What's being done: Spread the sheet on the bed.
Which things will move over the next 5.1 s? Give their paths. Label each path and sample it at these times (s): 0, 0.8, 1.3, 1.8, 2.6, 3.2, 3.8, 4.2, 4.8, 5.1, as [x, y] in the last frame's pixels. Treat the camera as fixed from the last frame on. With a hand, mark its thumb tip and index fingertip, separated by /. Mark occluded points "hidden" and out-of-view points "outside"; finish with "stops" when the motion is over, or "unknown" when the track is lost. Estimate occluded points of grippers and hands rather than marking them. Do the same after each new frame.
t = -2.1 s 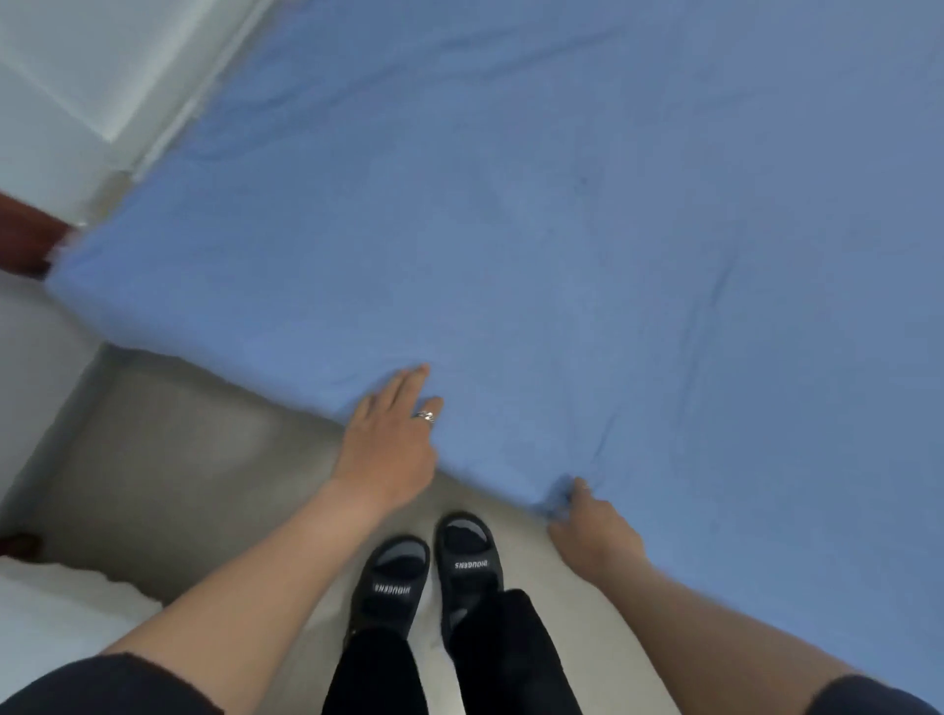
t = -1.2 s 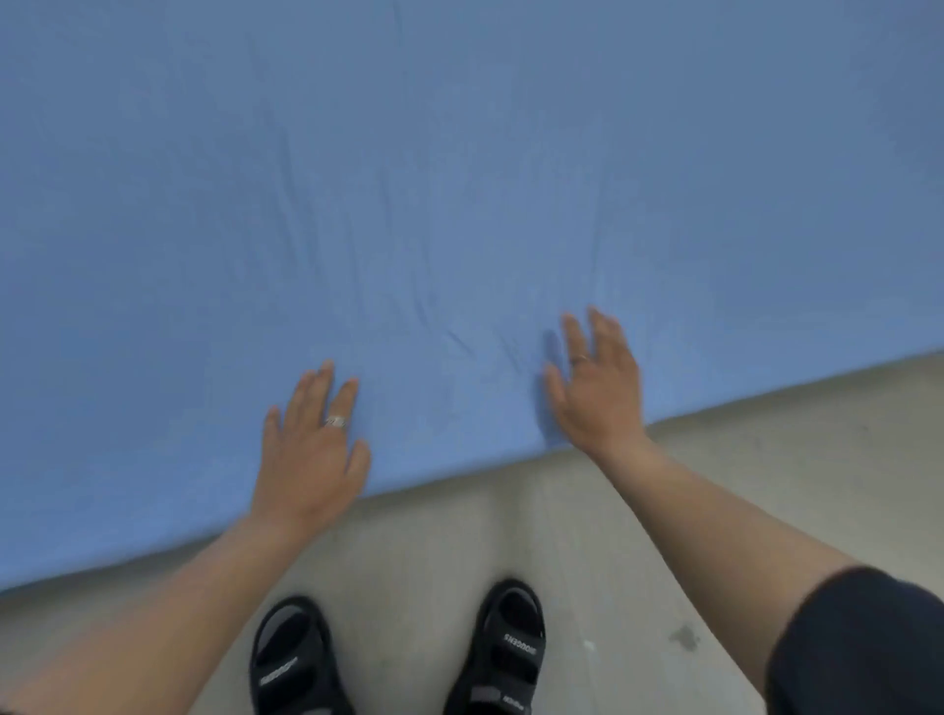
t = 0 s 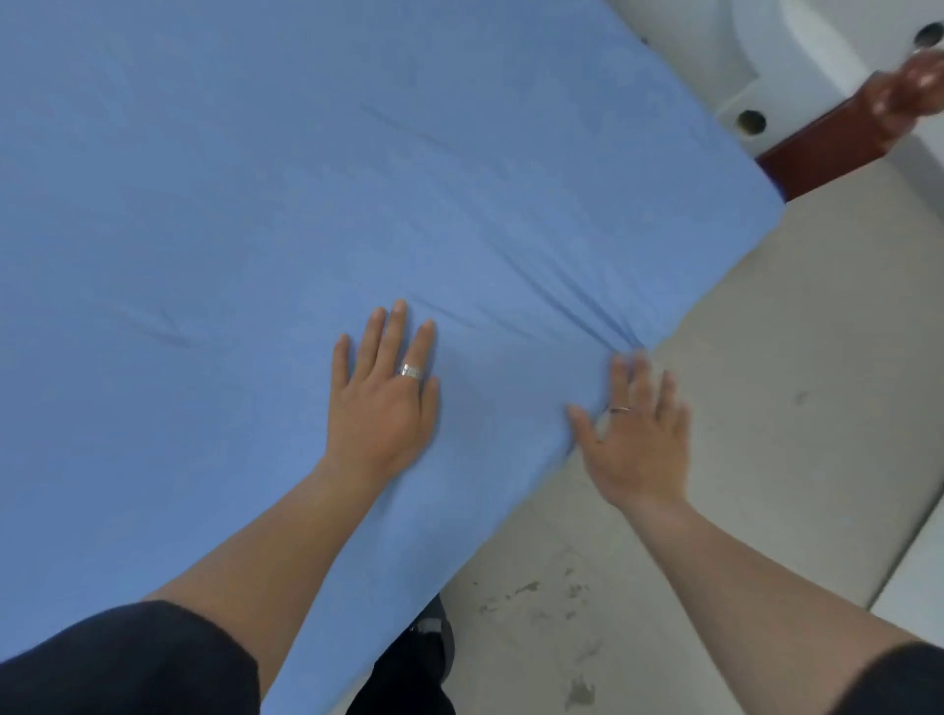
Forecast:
blue bed sheet: [295, 251] [426, 134] [468, 33] [419, 33] [363, 91] [511, 21] [623, 153] [627, 155] [536, 103] outside
left hand: [426, 381]/[419, 329] [623, 322]/[602, 266] [777, 284]/[733, 232] [816, 231]/[779, 218] [756, 152]/[725, 178] [787, 190]/[765, 203] [799, 211]/[779, 216] [814, 214]/[829, 207] [813, 223]/[770, 215] [823, 174]/[811, 163]
right hand: [580, 410]/[623, 367] [610, 265]/[611, 201] [718, 209]/[706, 136] [795, 183]/[759, 177] outside outside [744, 165]/[720, 189] [768, 148]/[776, 149] [765, 149]/[729, 157] [832, 71]/[822, 63]

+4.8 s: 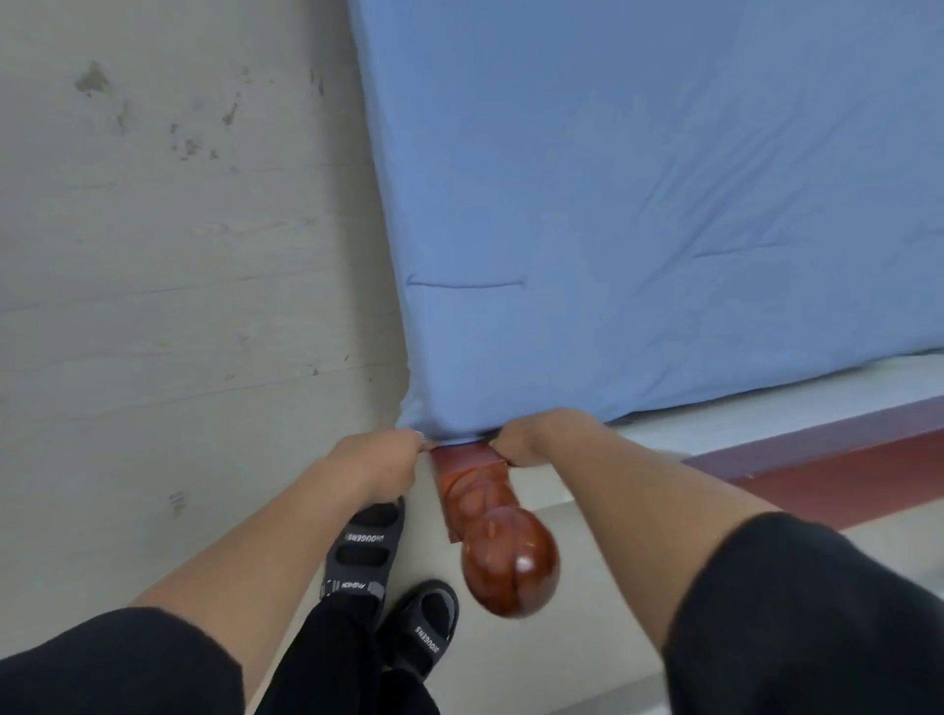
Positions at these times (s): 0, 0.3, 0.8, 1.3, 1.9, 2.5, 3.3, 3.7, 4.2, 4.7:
blue bed sheet: [649, 199] [745, 83] [555, 51] [555, 51] outside outside outside outside [415, 26] [415, 26]
left hand: [395, 465]/[423, 452] [459, 403]/[473, 409] outside outside outside outside outside outside outside outside
right hand: [493, 447]/[498, 440] [556, 400]/[562, 418] outside outside outside outside outside outside outside outside

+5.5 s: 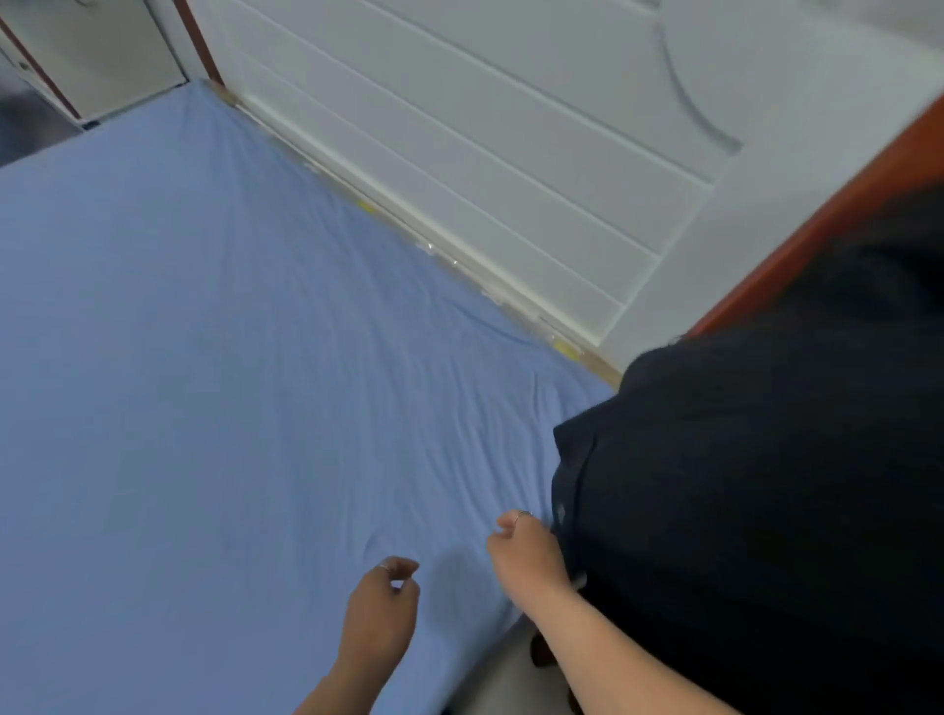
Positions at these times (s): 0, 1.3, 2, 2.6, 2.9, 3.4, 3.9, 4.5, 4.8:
blue bed sheet: [236, 398] [387, 337] [410, 339] [413, 341] [422, 330] [412, 329] [423, 344] [417, 351] [412, 352]
left hand: [406, 588]/[417, 570] [548, 374]/[555, 378] [559, 388]/[553, 375] [539, 376]/[540, 374] [533, 354]/[545, 350] [551, 391]/[528, 374] [582, 367]/[581, 371] [538, 353]/[543, 355] [541, 345]/[553, 341]
right hand: [497, 541]/[498, 521] [586, 411]/[588, 405] [606, 433]/[614, 421] [596, 396]/[610, 392] [569, 390]/[587, 379] [602, 416]/[601, 410] [629, 409]/[631, 418] [638, 421]/[639, 426] [640, 416]/[643, 424]

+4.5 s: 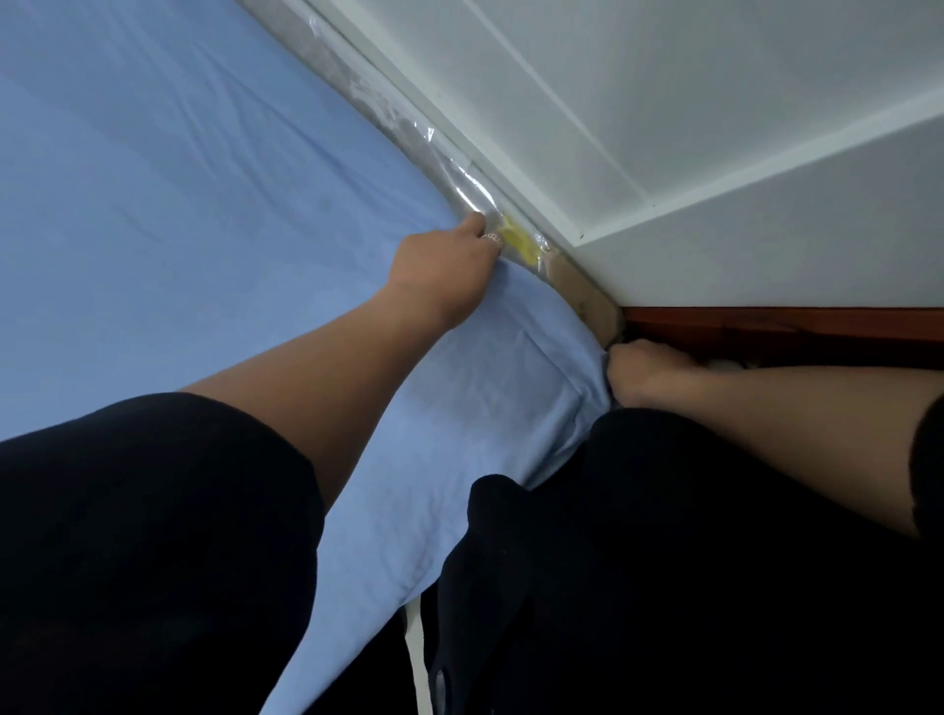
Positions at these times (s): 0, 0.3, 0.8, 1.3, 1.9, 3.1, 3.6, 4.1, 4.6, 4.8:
blue bed sheet: [207, 251] [197, 253] [251, 252] [286, 236] [69, 292] outside outside outside outside outside
left hand: [463, 254]/[474, 252] [465, 248]/[492, 233] [499, 243]/[496, 241] [528, 226]/[539, 218] [308, 319]/[254, 269] [160, 383]/[127, 351] [103, 319]/[72, 285] [95, 268]/[24, 231] [66, 257]/outside outside
right hand: [616, 377]/[616, 370] [622, 357]/[624, 363] [593, 344]/[611, 322] [623, 325]/[624, 333] [404, 300]/[375, 243] [335, 140]/[356, 112] [218, 27]/outside outside [153, 12]/outside [157, 8]/outside

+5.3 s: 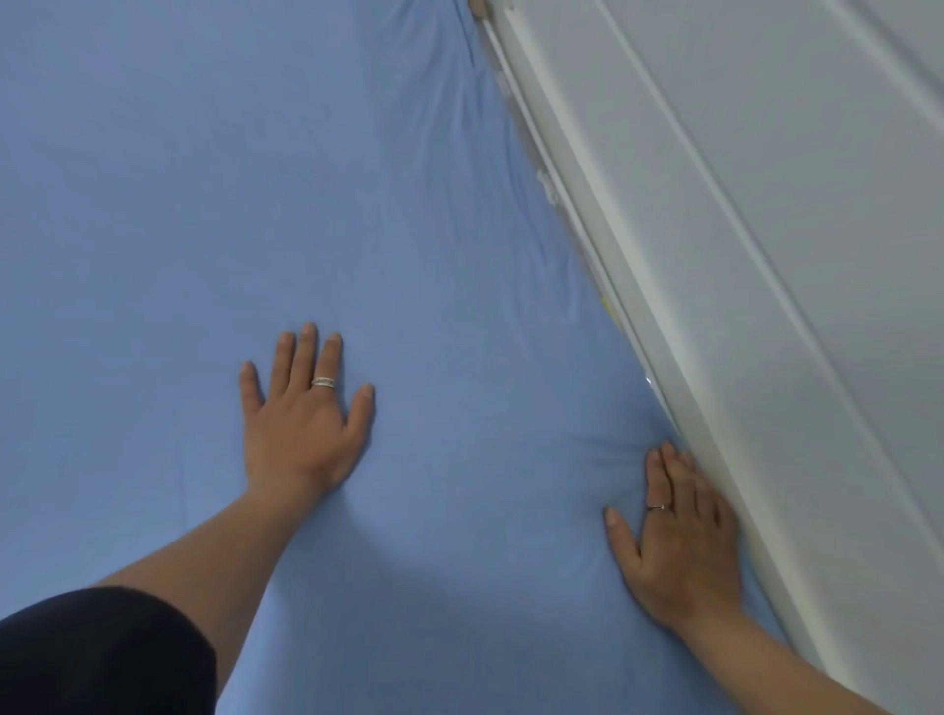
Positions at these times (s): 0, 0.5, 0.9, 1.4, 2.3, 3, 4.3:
blue bed sheet: [295, 324] [298, 276] [296, 259] [324, 243] [277, 206] [308, 166] [382, 275]
left hand: [360, 386]/[325, 337] [359, 385]/[327, 337] [400, 385]/[368, 331] [408, 384]/[385, 331] [354, 271]/[335, 228] [326, 237]/[303, 201] [325, 237]/[295, 195]
right hand: [617, 507]/[656, 457] [556, 251]/[559, 226] [586, 239]/[578, 223] [498, 254]/[497, 213] [502, 257]/[526, 215] [499, 91]/[487, 48] [407, 431]/[426, 367]

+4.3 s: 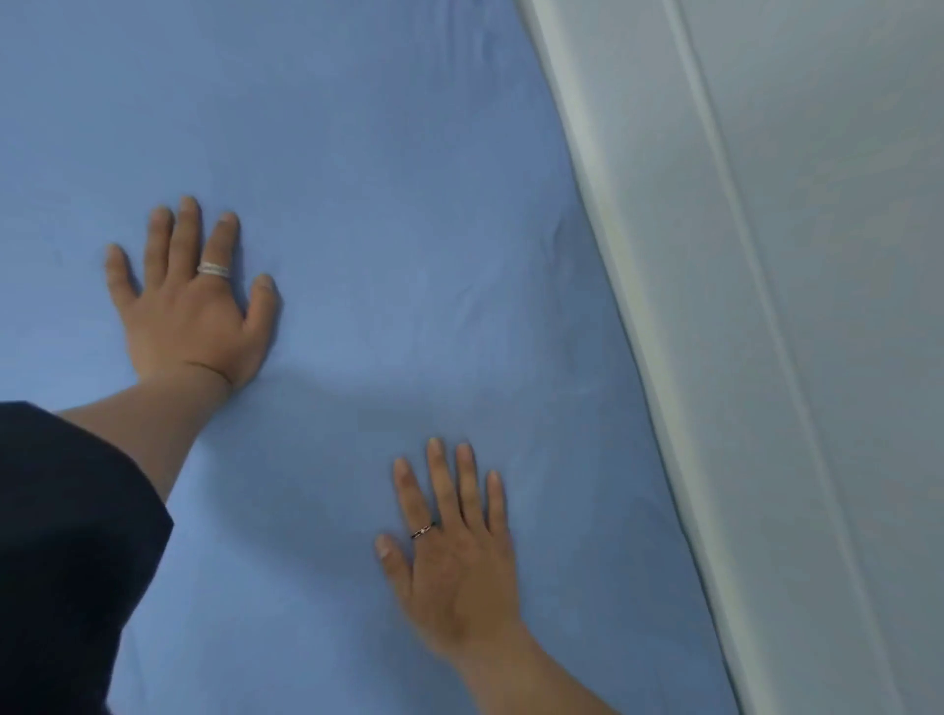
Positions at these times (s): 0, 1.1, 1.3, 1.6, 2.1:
blue bed sheet: [339, 339] outside outside outside outside
left hand: [259, 280]/[208, 217] outside outside outside outside
right hand: [381, 542]/[401, 463] outside outside outside outside

